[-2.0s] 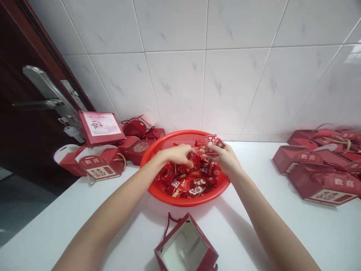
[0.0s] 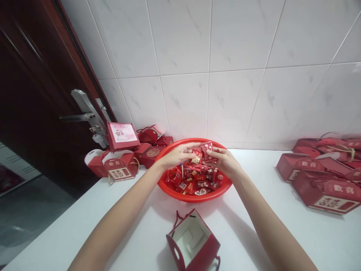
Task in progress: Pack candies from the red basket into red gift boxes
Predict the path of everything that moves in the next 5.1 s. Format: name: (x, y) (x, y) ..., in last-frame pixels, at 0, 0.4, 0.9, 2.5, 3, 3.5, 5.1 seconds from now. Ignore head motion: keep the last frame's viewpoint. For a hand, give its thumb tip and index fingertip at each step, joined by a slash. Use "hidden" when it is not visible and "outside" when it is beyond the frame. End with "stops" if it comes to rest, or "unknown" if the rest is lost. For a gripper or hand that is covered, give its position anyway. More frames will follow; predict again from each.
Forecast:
open red gift box with cord handle: (193, 241) (193, 241) (193, 241) (202, 255) (201, 253) (202, 255) (207, 256)
handful of red candy packets with white pattern: (208, 154) (206, 174) (209, 190) hidden (191, 237) hidden (197, 237)
handful of red and gold wrapped candies: (196, 156) (183, 205) hidden (187, 248) hidden hidden hidden
left hand: (198, 157)/(204, 147) (193, 195)/(197, 182) (191, 235)/(196, 239) (178, 249)/(200, 216) (175, 248)/(202, 206) (175, 249)/(200, 211) (181, 255)/(211, 210)
right hand: (205, 151)/(208, 152) (208, 179)/(207, 177) (212, 208)/(213, 205) unknown

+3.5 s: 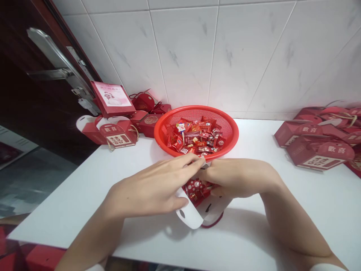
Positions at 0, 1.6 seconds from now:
left hand: (183, 194)/(205, 167) (188, 198)/(214, 166)

